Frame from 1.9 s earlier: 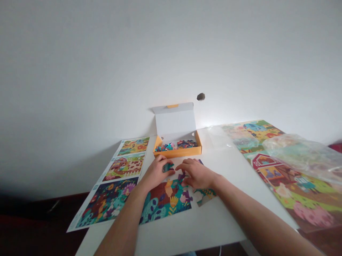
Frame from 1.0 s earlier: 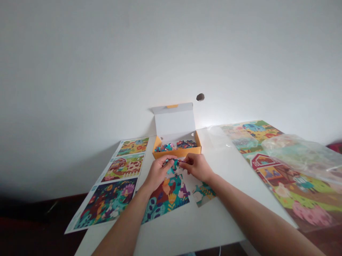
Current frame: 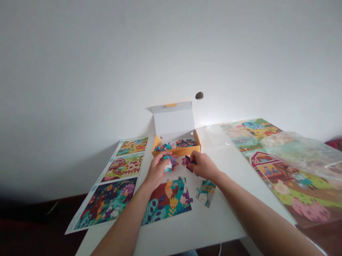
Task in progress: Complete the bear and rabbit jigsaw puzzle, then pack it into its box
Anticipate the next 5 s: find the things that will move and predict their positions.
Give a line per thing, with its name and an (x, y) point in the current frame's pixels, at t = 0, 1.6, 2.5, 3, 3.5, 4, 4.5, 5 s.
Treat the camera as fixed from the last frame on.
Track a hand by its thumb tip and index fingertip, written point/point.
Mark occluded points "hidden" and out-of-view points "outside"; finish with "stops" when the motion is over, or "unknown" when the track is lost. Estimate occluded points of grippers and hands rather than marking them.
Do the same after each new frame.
stack of dark puzzle pieces: (169, 164) (175, 165) (175, 167) (173, 166) (176, 167) (173, 170) (175, 167) (168, 164)
small teal and white puzzle section: (206, 191) (206, 191) (195, 165) (190, 164) hidden hidden hidden hidden
left hand: (172, 158)/(172, 153) (178, 163)/(176, 160) (176, 160)/(173, 159) (172, 160)/(174, 156) (179, 166)/(181, 160) (177, 164)/(178, 161) (177, 163)/(177, 161) (171, 165)/(172, 154)
right hand: (191, 165)/(193, 162) (180, 166)/(179, 152) (195, 173)/(195, 160) (189, 167)/(190, 161) (182, 162)/(183, 159) (197, 174)/(201, 163) (185, 165)/(180, 156) (183, 200)/(181, 177)

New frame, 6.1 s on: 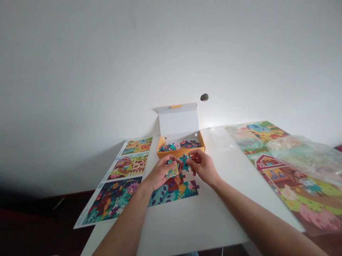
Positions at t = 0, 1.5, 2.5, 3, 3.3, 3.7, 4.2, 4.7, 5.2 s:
dark bear and rabbit puzzle: (173, 188) (175, 193) (176, 192) (181, 178) (181, 178) (180, 178) (180, 178) (182, 174) (179, 176)
stack of dark puzzle pieces: (173, 169) (196, 141) (196, 141) hidden hidden hidden hidden hidden hidden
left hand: (178, 166)/(177, 161) (185, 183)/(187, 175) (182, 176)/(180, 169) (179, 177)/(177, 164) (179, 177)/(176, 167) (180, 175)/(178, 166) (180, 170)/(181, 161) (181, 177)/(177, 163) (178, 172)/(177, 165)
right hand: (188, 161)/(189, 156) (199, 145)/(201, 144) (184, 166)/(185, 158) (189, 174)/(191, 163) (189, 171)/(189, 161) (189, 164)/(185, 160) (185, 165)/(185, 162) (190, 156)/(192, 154) (188, 173)/(183, 162)

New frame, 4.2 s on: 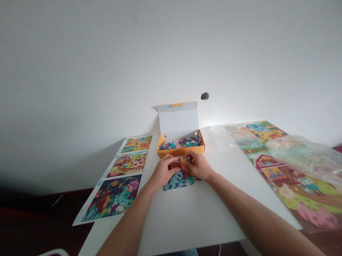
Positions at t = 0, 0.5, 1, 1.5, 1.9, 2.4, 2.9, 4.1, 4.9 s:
dark bear and rabbit puzzle: (180, 176) (181, 172) (178, 174) (178, 175) (179, 169) (183, 160) (184, 163) (182, 162) (163, 145)
left hand: (180, 168)/(181, 160) (180, 175)/(177, 161) (177, 171)/(176, 163) (174, 165)/(177, 156) (176, 160)/(175, 151) (183, 170)/(184, 162) (181, 164)/(185, 160) (182, 168)/(183, 159) (162, 150)/(159, 148)
right hand: (185, 164)/(185, 160) (190, 154)/(192, 152) (187, 172)/(183, 161) (187, 177)/(185, 167) (183, 169)/(183, 165) (188, 154)/(191, 152) (183, 167)/(183, 163) (188, 168)/(184, 159) (188, 162)/(187, 157)

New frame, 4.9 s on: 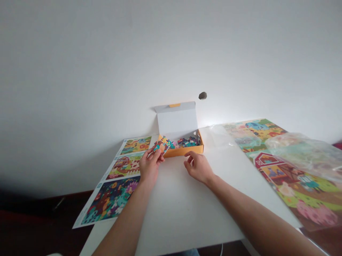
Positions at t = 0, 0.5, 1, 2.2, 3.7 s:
left hand: (161, 151)/(157, 148) (163, 152)/(160, 146) (162, 153)/(156, 140) (172, 157)/(157, 143) (156, 155)/(152, 154)
right hand: (187, 162)/(185, 157) (187, 164)/(184, 160) (186, 165)/(184, 160) (197, 157)/(192, 145) (197, 138)/(197, 137)

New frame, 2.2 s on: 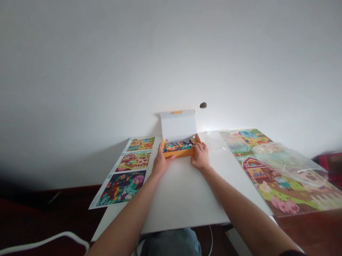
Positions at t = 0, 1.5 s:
left hand: (174, 156)/(162, 143) (159, 154)/(155, 153)
right hand: (195, 158)/(192, 147) (196, 141)/(197, 141)

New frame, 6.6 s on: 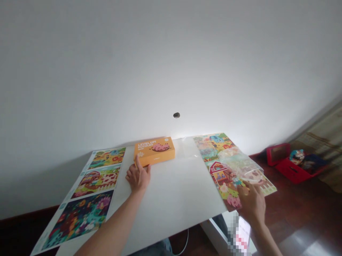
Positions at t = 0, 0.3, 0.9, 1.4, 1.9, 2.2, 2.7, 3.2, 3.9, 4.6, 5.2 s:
farm jigsaw puzzle: (239, 178) (240, 178) (205, 193) (179, 200) (173, 204) (169, 206) (163, 208) (160, 208) (159, 210) stops
crumpled clear plastic bag: (240, 162) (240, 162) (240, 162) (240, 162) (191, 169) (166, 141) (159, 146) stops
farm puzzle pieces with white fence: hidden hidden hidden hidden hidden hidden hidden (198, 219) (196, 212) (188, 222) (185, 225)
left hand: (149, 165)/(138, 158) (148, 172)/(137, 163) (154, 187)/(156, 180) (149, 221)/(153, 201) (140, 224)/(144, 205) (136, 228)/(141, 208) (129, 229)/(139, 214) (176, 235)/(188, 214) (182, 234)/(187, 215) (182, 237)/(181, 210) (168, 225)/(173, 209)
right hand: (239, 186)/(243, 182) (221, 186)/(222, 174) (177, 207)/(184, 189) (175, 212)/(168, 204) (199, 164)/(194, 160) (181, 140)/(178, 133) (207, 211)/(214, 229) (202, 219)/(201, 231) (201, 211)/(200, 226) (192, 220)/(194, 230) (191, 221)/(192, 225)

